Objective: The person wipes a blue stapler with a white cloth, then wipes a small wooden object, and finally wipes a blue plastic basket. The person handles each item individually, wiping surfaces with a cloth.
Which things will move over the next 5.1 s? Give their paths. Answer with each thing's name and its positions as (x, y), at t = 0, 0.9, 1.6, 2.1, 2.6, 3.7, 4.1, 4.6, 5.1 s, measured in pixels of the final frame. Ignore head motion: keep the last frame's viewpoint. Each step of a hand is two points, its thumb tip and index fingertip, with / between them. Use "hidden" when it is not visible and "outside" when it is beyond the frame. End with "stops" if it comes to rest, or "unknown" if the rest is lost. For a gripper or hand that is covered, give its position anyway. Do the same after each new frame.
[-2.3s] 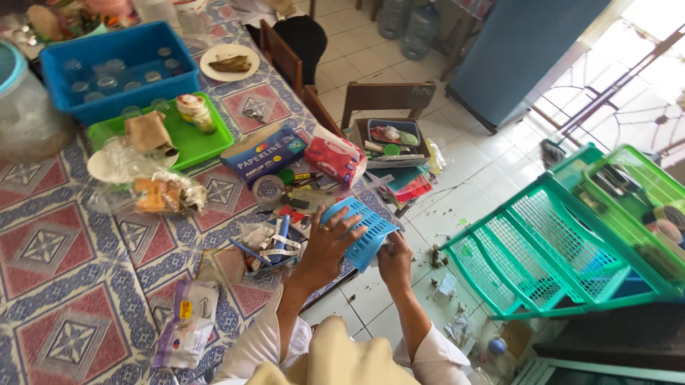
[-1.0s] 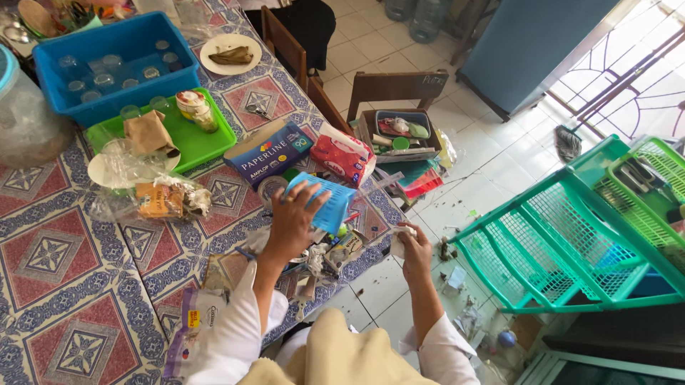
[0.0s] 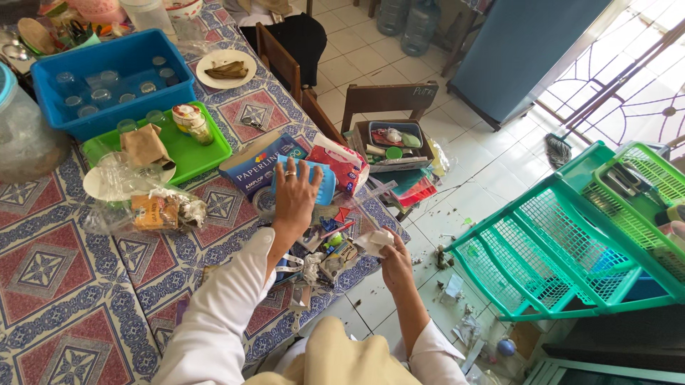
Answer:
small blue plastic basket: (308, 182) (426, 294) (494, 341) (518, 347) (516, 352) (521, 345) (543, 365) (548, 365) (555, 384)
white wiping cloth: (375, 243) hidden hidden hidden (521, 365) outside (512, 343) hidden hidden
left hand: (305, 190)/(315, 164) (401, 300)/(431, 270) (468, 343)/(502, 322) (486, 345)/(529, 327) (483, 354)/(533, 331) (489, 345)/(535, 323) (494, 355)/(545, 332) (498, 345)/(554, 338) (510, 371)/(562, 353)
right hand: (381, 246)/(383, 226) (428, 310)/(419, 294) (479, 346)/(473, 333) (511, 366)/(501, 355) outside/(515, 372) outside/(553, 382) (478, 383)/(501, 356) (504, 364)/(500, 333) outside/(518, 364)

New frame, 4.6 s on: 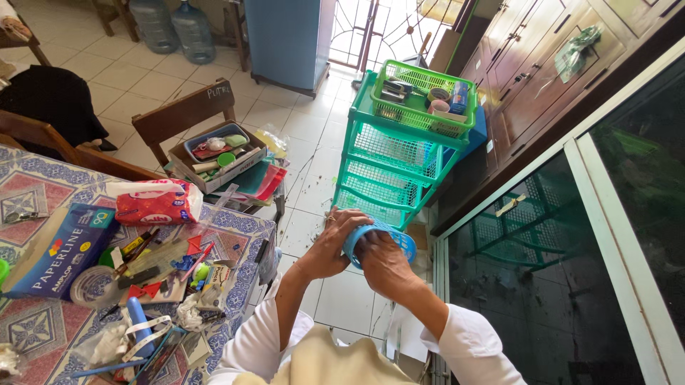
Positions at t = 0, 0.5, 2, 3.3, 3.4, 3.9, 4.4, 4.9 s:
small blue plastic basket: (380, 243) (390, 252) (382, 247) (374, 224) (375, 224) (365, 220) (376, 227) (375, 228)
white wiping cloth: hidden hidden hidden (381, 278) (382, 280) (387, 253) (382, 273) (382, 267)
left hand: (349, 254)/(371, 222) (365, 265)/(380, 228) (355, 257)/(377, 228) (362, 248)/(383, 225) (362, 247)/(384, 224) (346, 240)/(367, 210) (360, 247)/(384, 227) (358, 244)/(381, 222)
right hand: (368, 263)/(354, 245) (364, 284)/(365, 256) (374, 269)/(366, 252) (372, 255)/(371, 241) (372, 255)/(374, 240) (406, 243)/(390, 237) (385, 242)/(379, 229) (388, 237)/(381, 233)

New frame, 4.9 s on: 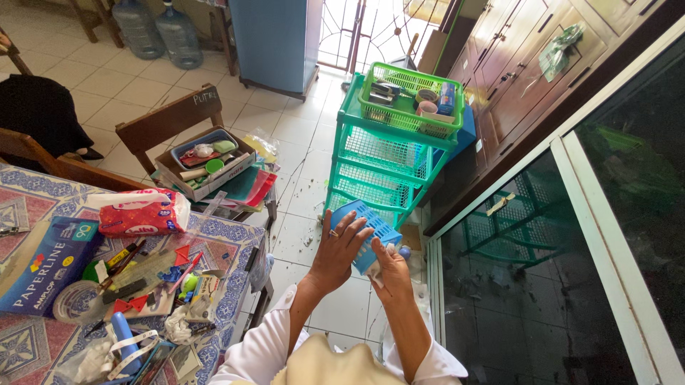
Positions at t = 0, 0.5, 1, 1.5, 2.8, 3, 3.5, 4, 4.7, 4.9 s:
small blue plastic basket: (365, 232) (363, 232) (372, 236) (370, 237) (368, 249) (370, 251) (363, 254) (374, 266) (383, 262) (386, 261)
white wiping cloth: (374, 271) (379, 256) (372, 249) hidden (404, 234) (390, 234) hidden hidden (399, 257) (426, 243)
left hand: (348, 249)/(371, 226) (346, 252)/(350, 216) (351, 256)/(365, 224) (351, 256)/(368, 224) (346, 271)/(357, 219) (347, 272)/(363, 222) (348, 270)/(371, 232) (357, 274)/(380, 245) (361, 280)/(383, 236) (356, 281)/(378, 235)
right hand: (379, 240)/(371, 236) (391, 255)/(383, 236) (366, 255)/(368, 245) (345, 281)/(348, 253) (420, 257)/(414, 233) (398, 255)/(397, 245) (378, 269)/(362, 255) (375, 281)/(358, 273) (402, 279)/(402, 272) (428, 249)/(429, 233)

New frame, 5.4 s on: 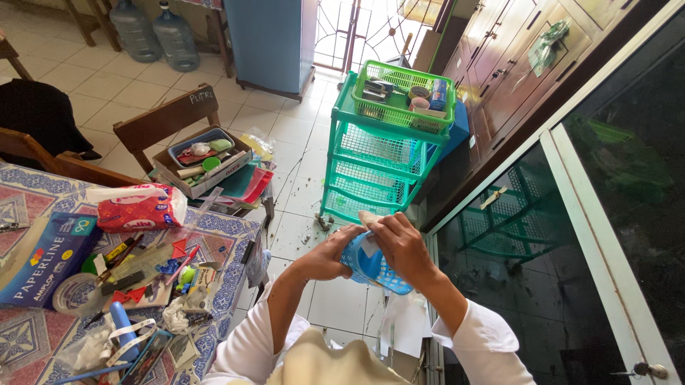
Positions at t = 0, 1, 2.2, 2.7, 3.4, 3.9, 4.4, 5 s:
small blue plastic basket: (374, 262) (381, 239) (379, 235) (364, 244) (363, 257) (365, 252) (364, 251) (367, 262)
white wiping cloth: (369, 227) (397, 241) (381, 247) (410, 251) (379, 262) (383, 290) (390, 257) hidden
left hand: (348, 276)/(364, 228) (367, 257)/(377, 223) (362, 252)/(367, 219) (338, 266)/(352, 218) (345, 268)/(370, 234) (339, 262)/(370, 230) (333, 260)/(370, 224) (341, 270)/(379, 244)
right hand: (373, 235)/(369, 222) (395, 255)/(398, 240) (373, 238)/(380, 233) (411, 260)/(407, 236) (384, 282)/(377, 270) (393, 301)/(377, 284) (398, 271)/(389, 260) (388, 289)/(371, 272)

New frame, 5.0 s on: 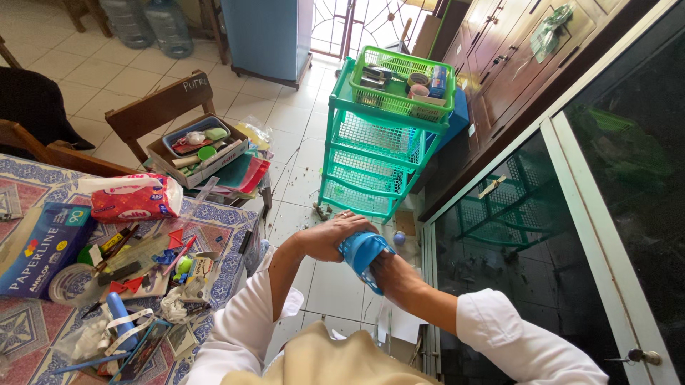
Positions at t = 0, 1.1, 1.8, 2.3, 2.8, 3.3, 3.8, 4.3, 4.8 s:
small blue plastic basket: (365, 255) (360, 241) (364, 248) (357, 239) (369, 240) (369, 240) (375, 240) (375, 234) (361, 226)
left hand: (339, 262)/(377, 236) (344, 253)/(363, 220) (340, 254)/(370, 232) (344, 251)/(356, 218) (343, 249)/(366, 220) (348, 248)/(362, 217) (350, 252)/(371, 222) (342, 246)/(368, 219) (340, 240)/(354, 210)
right hand: (385, 281)/(369, 264) (379, 260)/(373, 245) (366, 284)/(361, 257) (371, 266)/(372, 251) (369, 260)/(362, 238) (355, 263)/(351, 237) (367, 259)/(360, 241) (364, 258)/(352, 245) (377, 266)/(372, 259)

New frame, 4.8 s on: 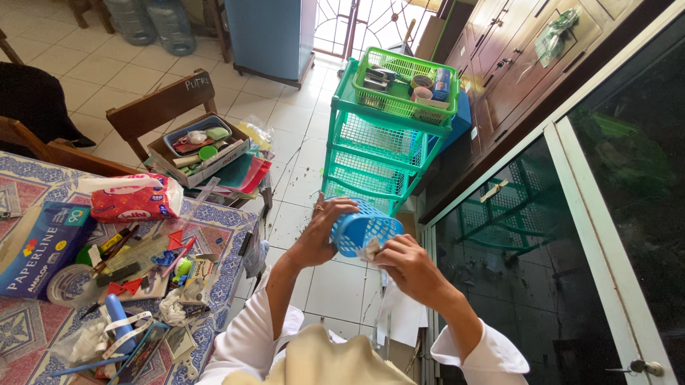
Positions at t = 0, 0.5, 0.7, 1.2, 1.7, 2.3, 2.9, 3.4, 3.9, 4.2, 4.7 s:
small blue plastic basket: (364, 229) (366, 225) (367, 222) (360, 222) (360, 229) (350, 225) (342, 217) (356, 234) (341, 233) (342, 233) (351, 236)
white wiping cloth: (370, 250) (403, 235) (374, 240) (424, 223) (369, 208) (397, 226) (372, 221) (387, 221) (360, 234) (368, 255) (364, 241)
left hand: (342, 242)/(357, 212) (347, 241)/(358, 208) (346, 241)/(363, 209) (356, 244)/(338, 201) (355, 231)/(348, 209) (334, 225)/(334, 205) (332, 219)/(330, 207) (343, 231)/(341, 217) (332, 230)/(331, 219) (328, 229)/(330, 219) (331, 228)/(345, 225)
right hand: (380, 269)/(374, 262) (408, 249)/(407, 235) (376, 263)/(372, 246) (423, 235)/(434, 221) (360, 230)/(360, 218) (403, 225)/(404, 222) (359, 244)/(356, 222) (390, 228)/(392, 214) (348, 257)/(346, 232) (366, 274)/(360, 263) (364, 258)/(366, 228)

